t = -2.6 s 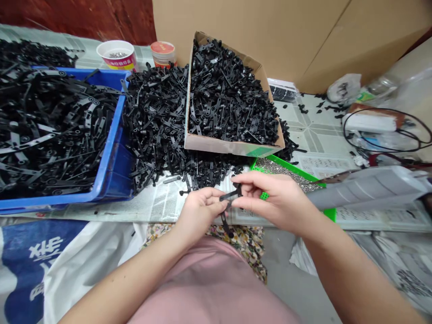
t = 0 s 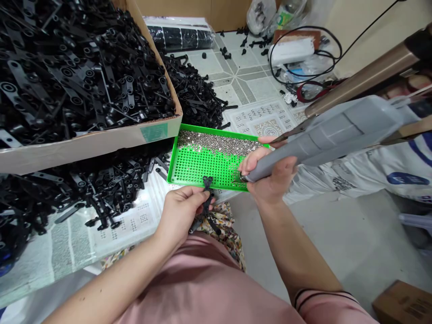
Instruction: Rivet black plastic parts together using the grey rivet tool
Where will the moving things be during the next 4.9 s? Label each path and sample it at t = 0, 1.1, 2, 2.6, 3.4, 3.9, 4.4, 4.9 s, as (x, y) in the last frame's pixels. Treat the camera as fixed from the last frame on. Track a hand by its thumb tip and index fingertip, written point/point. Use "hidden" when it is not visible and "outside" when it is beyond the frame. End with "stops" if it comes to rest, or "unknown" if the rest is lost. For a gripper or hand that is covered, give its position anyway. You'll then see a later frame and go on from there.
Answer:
grey rivet tool: (334, 133) (304, 147) (320, 126) (329, 113) (323, 139) (287, 142) (277, 150) (341, 118)
right hand: (288, 159)/(265, 143) (291, 143)/(264, 134) unknown

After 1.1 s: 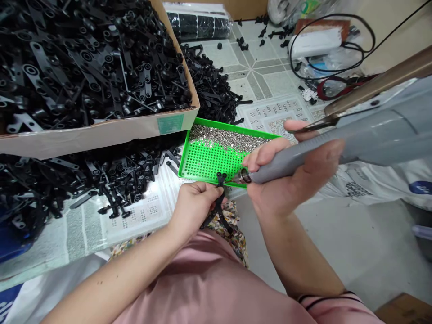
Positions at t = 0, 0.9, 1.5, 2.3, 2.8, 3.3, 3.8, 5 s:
grey rivet tool: (351, 144) (369, 121) (380, 106) (375, 136) (338, 135) hidden (402, 112) (354, 123)
left hand: (224, 188)/(224, 199) (223, 188)/(222, 201) (222, 182)/(222, 194) (220, 182)/(221, 195) (219, 181)/(220, 194) (219, 181)/(221, 195) (222, 181)/(222, 194) (221, 186)/(219, 202)

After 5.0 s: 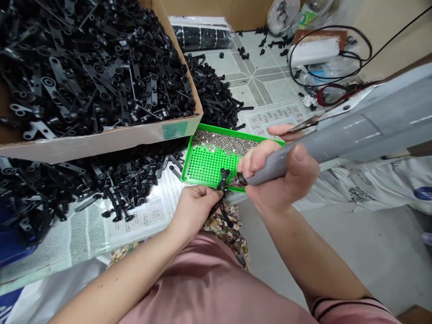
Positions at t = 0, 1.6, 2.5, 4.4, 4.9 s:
grey rivet tool: (348, 135) (366, 156) (381, 176) hidden hidden
black plastic linkage assembly: (223, 193) (222, 197) (225, 186) (178, 233) outside
left hand: (223, 191)/(221, 207) (222, 191)/(220, 207) (228, 197)/(221, 197) (175, 253)/(175, 251) outside
right hand: (305, 143)/(282, 132) (268, 174)/(246, 159) (290, 171)/(290, 169) unknown

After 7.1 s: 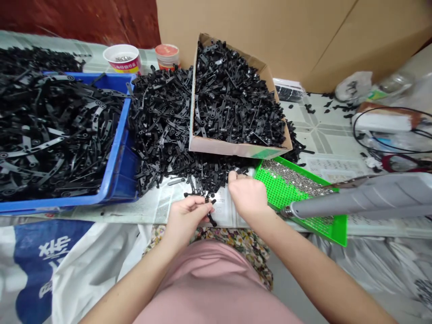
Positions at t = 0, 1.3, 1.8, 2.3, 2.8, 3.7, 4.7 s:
grey rivet tool: (368, 198) (368, 198) (368, 198) (368, 198) (368, 198) (363, 189) outside
black plastic linkage assembly: (209, 210) (222, 199) (220, 201) (227, 196) (240, 199) (264, 219) (285, 215)
left hand: (214, 204)/(212, 206) (226, 199)/(221, 203) (223, 198)/(222, 199) (233, 189)/(229, 185) (247, 199)/(242, 192) (273, 218)/(266, 218) (292, 212)/(288, 216)
right hand: (238, 183)/(233, 178) (231, 188)/(239, 178) (267, 135)/(265, 128) (257, 152)/(244, 143) (242, 192)/(241, 176) (315, 217)/(312, 200) (383, 193)/(375, 183)

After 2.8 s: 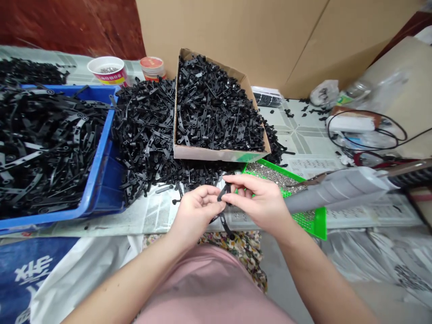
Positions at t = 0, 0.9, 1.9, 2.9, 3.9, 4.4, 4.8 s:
grey rivet tool: (337, 189) (329, 186) (403, 194) (410, 203) (388, 203) (382, 202) (396, 193)
black plastic linkage assembly: (222, 203) (248, 221) (269, 215) stops
left hand: (228, 203)/(224, 196) (256, 219)/(250, 219) (275, 212)/(271, 216) (273, 211)/(268, 217) (274, 211)/(269, 220) stops
right hand: (224, 196)/(222, 181) (291, 215)/(288, 199) (346, 188)/(340, 179) (335, 187)/(347, 185) (362, 195)/(345, 183) (349, 194)/(338, 182) unknown

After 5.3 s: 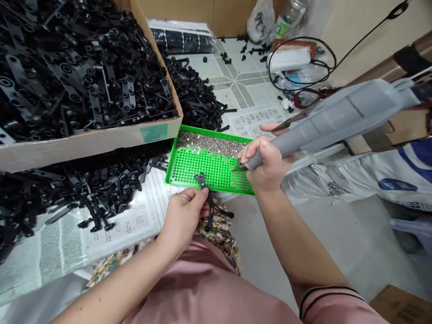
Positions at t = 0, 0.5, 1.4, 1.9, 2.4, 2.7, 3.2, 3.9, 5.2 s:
grey rivet tool: (331, 120) (325, 124) (310, 148) (302, 152) (331, 127) (346, 114) (321, 115) (339, 134) hidden
right hand: (264, 140)/(266, 131) (261, 142)/(264, 132) (274, 152)/(260, 139) (255, 159)/(252, 143) unknown

